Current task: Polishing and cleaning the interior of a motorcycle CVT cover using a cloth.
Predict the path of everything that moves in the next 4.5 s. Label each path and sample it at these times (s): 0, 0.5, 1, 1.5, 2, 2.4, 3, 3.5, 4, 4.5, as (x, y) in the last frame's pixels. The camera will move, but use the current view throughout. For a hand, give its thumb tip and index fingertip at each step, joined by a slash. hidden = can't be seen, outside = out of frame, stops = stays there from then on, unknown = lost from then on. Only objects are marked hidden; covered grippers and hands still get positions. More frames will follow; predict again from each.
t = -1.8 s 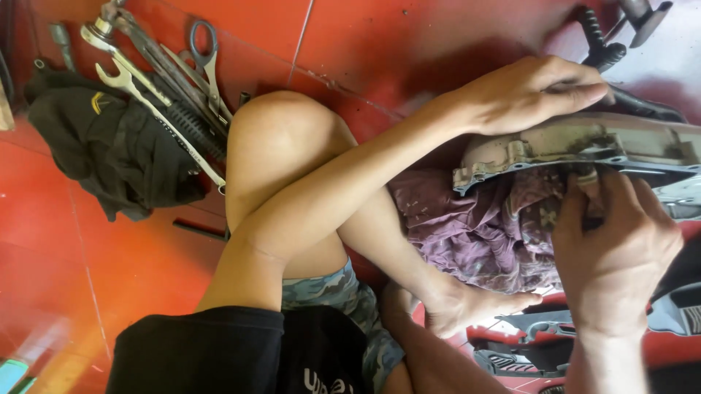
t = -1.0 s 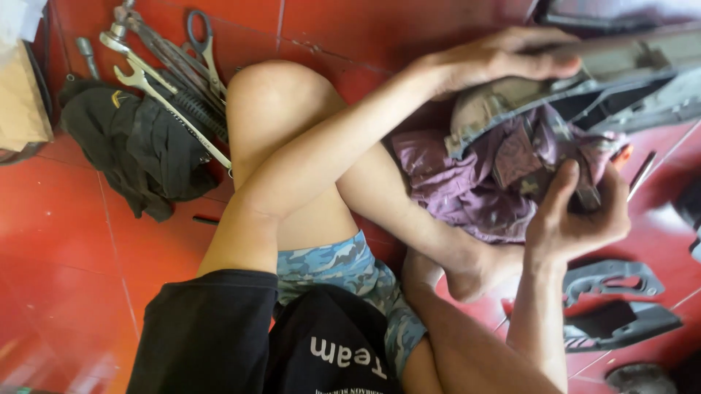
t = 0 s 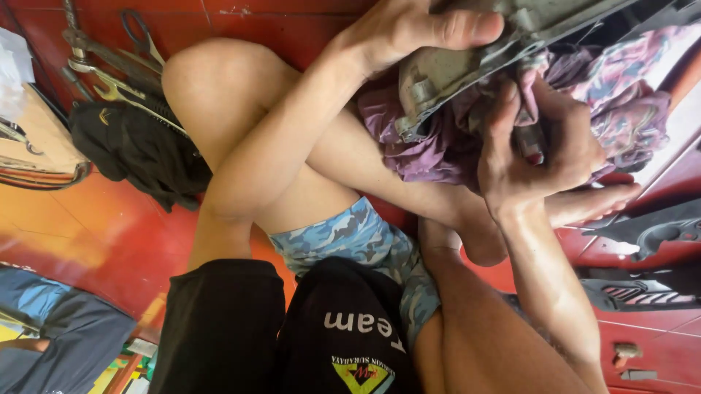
grey metal CVT cover: (537, 35) (479, 48) (507, 48) (498, 40) (516, 51) (498, 52) (522, 52) (521, 52) (519, 50) (510, 53)
purple patterned cloth: (515, 115) (501, 124) (496, 117) (494, 108) (538, 109) (509, 106) (544, 109) (513, 115) (524, 112) (521, 111)
small red-tipped hand tool: (530, 140) (523, 131) (537, 139) (536, 119) (490, 142) (539, 141) (488, 145) (540, 144) (502, 171) (531, 136)
left hand: (481, 41)/outside (474, 42)/(496, 21) (479, 46)/(490, 34) (483, 35)/(509, 32) (484, 49)/(501, 33) (479, 39)/(488, 31) (474, 60)/(500, 13) (468, 65)/(495, 13) (470, 55)/(499, 20) (474, 51)/(494, 38)
right hand: (510, 87)/(534, 87) (507, 74)/(520, 86) (524, 87)/(533, 94) (526, 63)/(530, 78) (479, 97)/(502, 95) (529, 88)/(561, 98) (484, 98)/(496, 107) (529, 88)/(554, 86) (492, 121)/(510, 144) (520, 84)/(536, 96)

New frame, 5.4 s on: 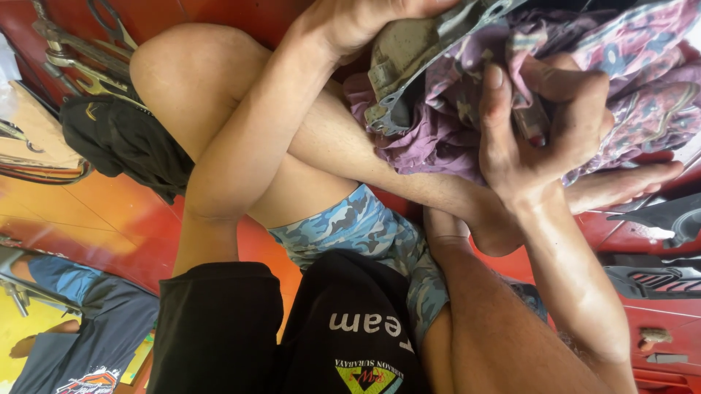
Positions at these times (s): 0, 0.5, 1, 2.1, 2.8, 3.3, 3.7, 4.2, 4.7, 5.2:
grey metal CVT cover: (449, 31) hidden hidden outside (521, 1) outside outside outside outside outside
purple patterned cloth: (515, 93) (503, 94) (507, 91) (514, 94) (517, 102) (529, 101) (544, 89) (543, 110) (545, 117) (541, 118)
small red-tipped hand tool: (531, 120) (555, 123) (605, 127) (566, 131) (648, 56) (662, 101) (556, 114) (617, 93) (641, 83) (676, 84)
right hand: (500, 71)/(533, 79) (534, 63)/(570, 78) (591, 64)/(629, 79) (551, 62)/(578, 86) outside/(626, 17) (630, 44)/(663, 59) (530, 52)/(557, 65) (561, 51)/(594, 62) (592, 32)/(623, 44) (618, 34)/(644, 63)

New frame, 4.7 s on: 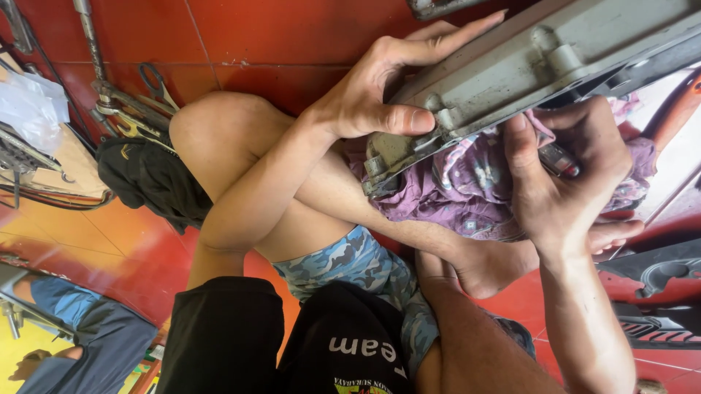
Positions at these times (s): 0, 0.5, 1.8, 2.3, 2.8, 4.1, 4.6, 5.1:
grey metal CVT cover: (542, 71) (532, 73) (520, 80) (481, 95) (461, 112) (453, 118) (470, 111) (468, 112)
purple patterned cloth: (493, 181) (493, 179) (492, 180) (462, 175) (475, 175) (455, 187) (474, 174) (470, 175)
small red-tipped hand tool: (559, 160) (588, 160) (562, 157) (512, 177) (583, 197) (491, 175) (495, 206) (478, 202)
left hand: (428, 135)/(494, 27) (426, 133)/(489, 27) (427, 130)/(482, 32) (425, 122)/(459, 59) (428, 108)/(446, 90) (416, 126)/(446, 107) (419, 121)/(447, 75) (418, 125)/(446, 75)
right hand: (520, 121)/(544, 130) (543, 121)/(566, 142) (535, 113)/(548, 135) (486, 132)/(506, 143) (557, 149)/(560, 149) (447, 138)/(474, 150) (458, 172)/(487, 173) (454, 158)/(456, 160)

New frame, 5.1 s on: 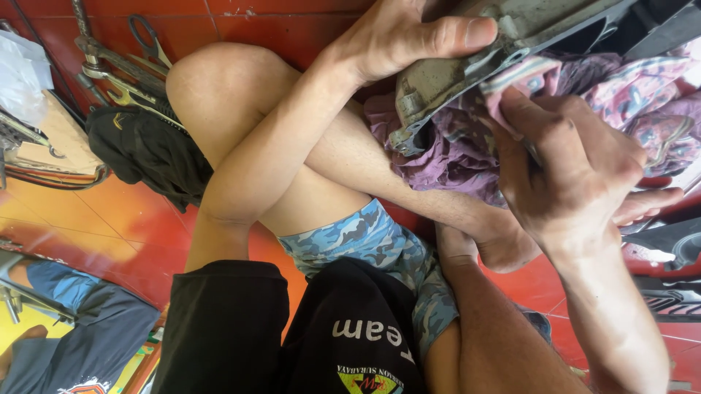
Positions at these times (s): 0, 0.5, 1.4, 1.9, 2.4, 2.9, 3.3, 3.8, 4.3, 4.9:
grey metal CVT cover: (537, 33) (501, 41) (490, 45) (498, 50) (500, 45) (502, 44) (506, 44) (506, 44) (512, 43) (506, 48)
purple patterned cloth: (526, 120) (492, 136) (482, 136) (496, 143) (487, 133) (484, 138) (488, 132) (499, 133) (496, 130) (495, 128)
small red-tipped hand tool: (533, 153) (564, 106) (592, 105) (607, 104) (575, 111) (542, 119) (558, 127) (587, 117) (552, 128) (536, 147)
left hand: (473, 46)/outside (488, 30)/(500, 31) (495, 29)/(514, 24) (494, 34)/(501, 37) (492, 35)/(514, 37) (494, 31)/(516, 22) (491, 36)/(512, 24) (490, 36)/(512, 23) (490, 32)/(510, 23) (483, 46)/(495, 52)
right hand: (505, 101)/(512, 99) (511, 81)/(526, 74) (503, 78)/(498, 76) (540, 98)/(560, 71) (493, 78)/(495, 79) (504, 92)/(517, 85) (509, 98)/(542, 97) (532, 94)/(568, 92) (508, 97)/(538, 100) (505, 94)/(511, 107)

